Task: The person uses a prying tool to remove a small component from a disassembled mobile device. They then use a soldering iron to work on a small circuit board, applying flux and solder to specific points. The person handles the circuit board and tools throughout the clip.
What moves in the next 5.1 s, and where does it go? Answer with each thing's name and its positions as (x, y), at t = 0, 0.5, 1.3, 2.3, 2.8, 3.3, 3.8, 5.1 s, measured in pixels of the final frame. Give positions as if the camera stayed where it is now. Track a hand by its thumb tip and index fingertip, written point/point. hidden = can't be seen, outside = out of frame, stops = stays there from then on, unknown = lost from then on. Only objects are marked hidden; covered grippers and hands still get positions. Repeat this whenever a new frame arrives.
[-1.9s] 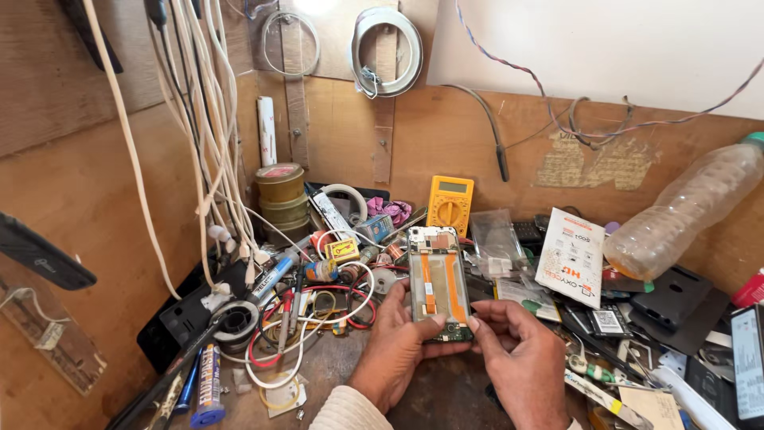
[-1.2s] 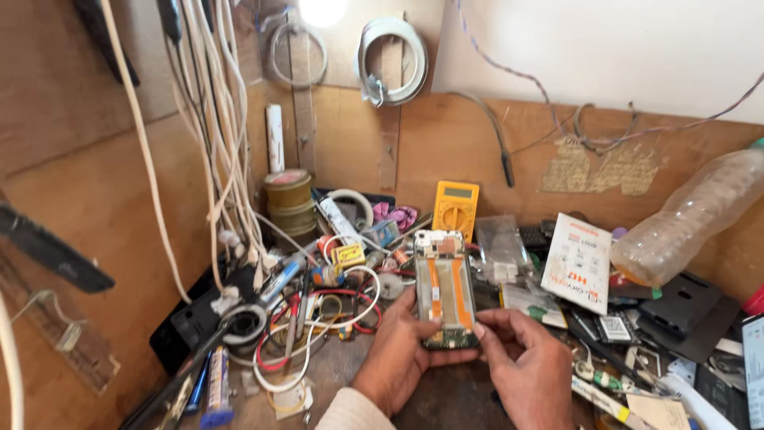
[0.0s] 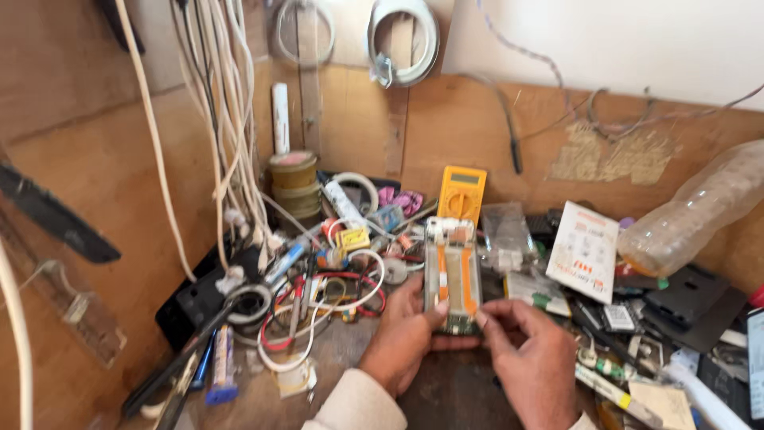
opened phone with orange flex cables: (451, 275) (428, 286) (451, 281) (452, 274) (448, 275) (445, 271) (445, 275) (438, 270)
small green circuit board: (458, 325) (432, 337) (455, 323) (455, 321) (454, 321) (451, 316) (452, 317) (445, 310)
left hand: (444, 302)/(451, 274) (424, 309)/(429, 278) (447, 304)/(451, 275) (447, 299)/(453, 271) (445, 299)/(451, 271) (443, 294)/(449, 267) (443, 293)/(450, 267) (434, 288)/(442, 268)
right hand: (477, 317)/(480, 310) (460, 323)/(465, 315) (474, 318)/(476, 314) (474, 323)/(476, 314) (471, 321)/(474, 312) (466, 317)/(468, 308) (470, 312)/(469, 301) (493, 291)/(493, 286)

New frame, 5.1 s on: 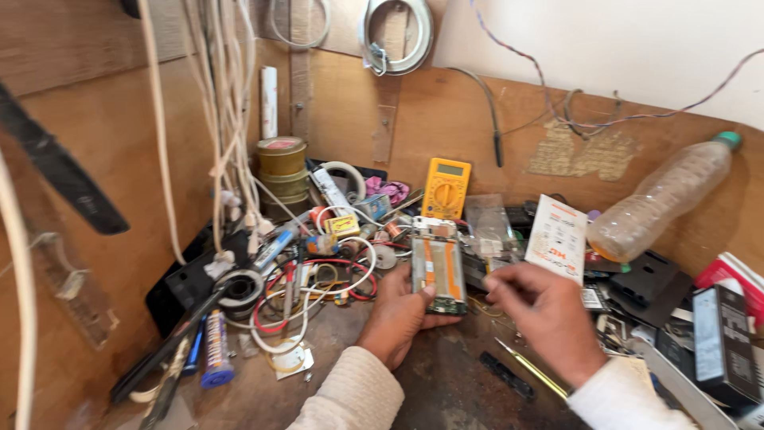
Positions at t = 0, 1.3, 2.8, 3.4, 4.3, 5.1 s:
opened phone with orange flex cables: (438, 265) (429, 252) (430, 263) (434, 262) (439, 258) (445, 264)
small green circuit board: (445, 306) (438, 290) (450, 297) (453, 295) (452, 296) (456, 302)
black tweezers: hidden (567, 298) (522, 320) (519, 329) (594, 283) hidden
left hand: (434, 283)/(441, 263) (422, 271)/(425, 256) (436, 284)/(433, 267) (439, 283)/(436, 267) (433, 285)/(436, 257) (428, 267)/(443, 256)
right hand: (495, 287)/(493, 282) (579, 322)/(587, 319) (487, 313)/(492, 295) (486, 318)/(489, 298) (579, 272)/(563, 288) (534, 321)/(541, 307)

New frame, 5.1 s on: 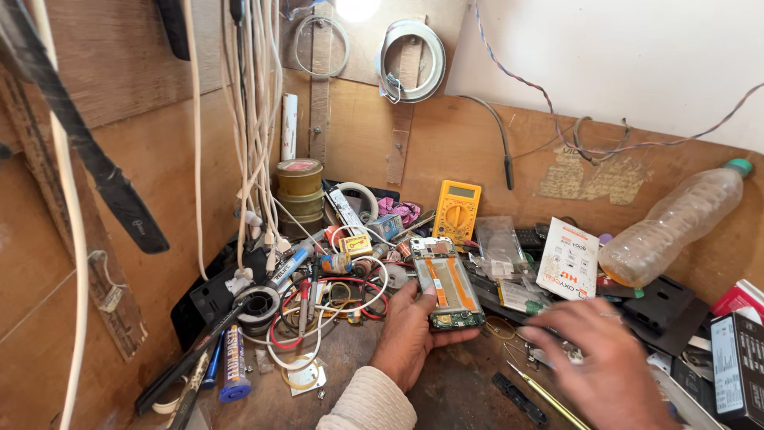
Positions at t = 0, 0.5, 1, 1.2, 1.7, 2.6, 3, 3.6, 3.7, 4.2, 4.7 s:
opened phone with orange flex cables: (445, 282) (443, 287) (449, 294) (449, 293) (452, 290) (438, 274) (442, 259) (440, 274) stops
small green circuit board: (457, 319) (450, 325) (453, 329) (457, 327) (536, 292) (570, 298) (556, 296) (530, 305) (524, 315) (492, 319) (485, 303)
left hand: (430, 285)/(446, 274) (434, 293)/(446, 282) (441, 297)/(454, 287) (440, 298)/(453, 288) (438, 294)/(447, 280) (420, 278)/(432, 270) (429, 253)/(437, 253) (444, 258)/(429, 254) (473, 261)/(465, 292) (478, 301)/(476, 304) (467, 294)/(465, 268)
right hand: (530, 339)/(538, 326) (473, 340)/(471, 325) (472, 328)/(471, 312) (467, 339)/(466, 320) (539, 292)/(542, 286) (570, 302)/(572, 298) (562, 301)/(567, 297) (535, 316)/(544, 305) (526, 322)/(536, 308) (510, 331)/(514, 311) (507, 318)/(504, 306)

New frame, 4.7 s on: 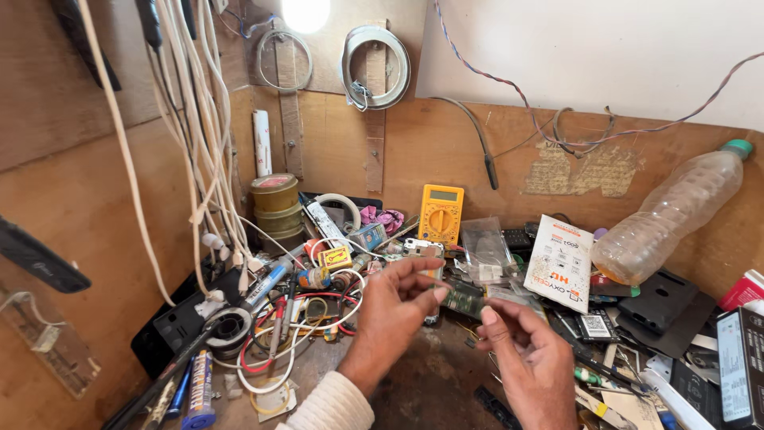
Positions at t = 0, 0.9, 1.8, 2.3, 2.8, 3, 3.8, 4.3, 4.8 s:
small green circuit board: (463, 301) (458, 319) (475, 331) (473, 332) (472, 333) (469, 331) (467, 326) (467, 327) (454, 338)
left hand: (442, 292)/(441, 265) (437, 312)/(437, 304) (453, 322)/(462, 325) (452, 323)/(459, 329) (451, 324)/(458, 330) (446, 321)/(453, 327) (445, 314)/(454, 318) (447, 317)/(452, 325) (451, 333)/(452, 322)
right hand: (486, 315)/(485, 302) (479, 331)/(474, 337) (496, 323)/(492, 317) (495, 324)/(492, 317) (496, 326)/(492, 322) (494, 327)/(490, 322) (490, 334)/(489, 316) (490, 334)/(487, 315) (479, 339)/(471, 319)

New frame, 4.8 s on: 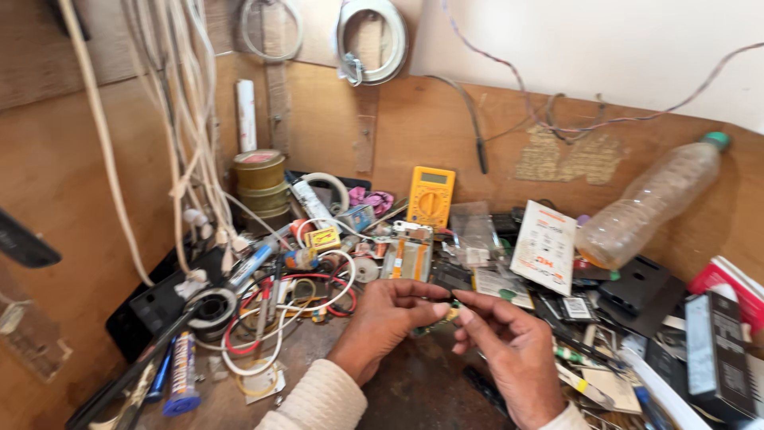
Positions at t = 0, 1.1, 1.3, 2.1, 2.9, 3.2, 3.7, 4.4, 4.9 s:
small green circuit board: (444, 314) (420, 325) (426, 327) (424, 325) (425, 322) (422, 319) stops
blue-handled precision screwdriver: hidden hidden hidden (644, 397) (644, 397) (652, 413) (677, 382) (480, 342) (472, 345)
left hand: (442, 309)/(442, 299) (424, 305)/(426, 290) (427, 304)/(430, 295) (422, 300)/(422, 296) (420, 301)/(425, 295) (419, 295)/(423, 290) (421, 294)/(422, 290) stops
right hand: (469, 316)/(460, 297) (571, 335)/(574, 332) (550, 355)/(556, 345) (610, 332)/(620, 325) (639, 342)/(651, 344) (653, 394)/(667, 394) (658, 380)/(679, 374) (483, 349)/(488, 322) (470, 349)/(475, 323)

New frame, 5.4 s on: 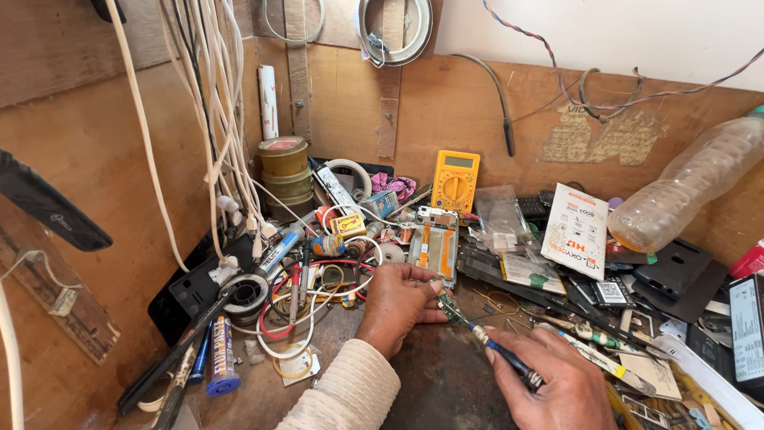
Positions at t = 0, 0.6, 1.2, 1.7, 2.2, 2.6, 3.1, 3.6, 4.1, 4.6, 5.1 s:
right hand: (489, 358)/(490, 326) (499, 364)/(499, 335) (490, 356)/(496, 348) (499, 339)/(505, 376) (499, 347)/(513, 344) (485, 355)/(497, 334) (495, 374)/(491, 356) (492, 363)/(495, 342) (504, 351)/(517, 332) (490, 347)/(501, 332) (496, 334)/(502, 372)

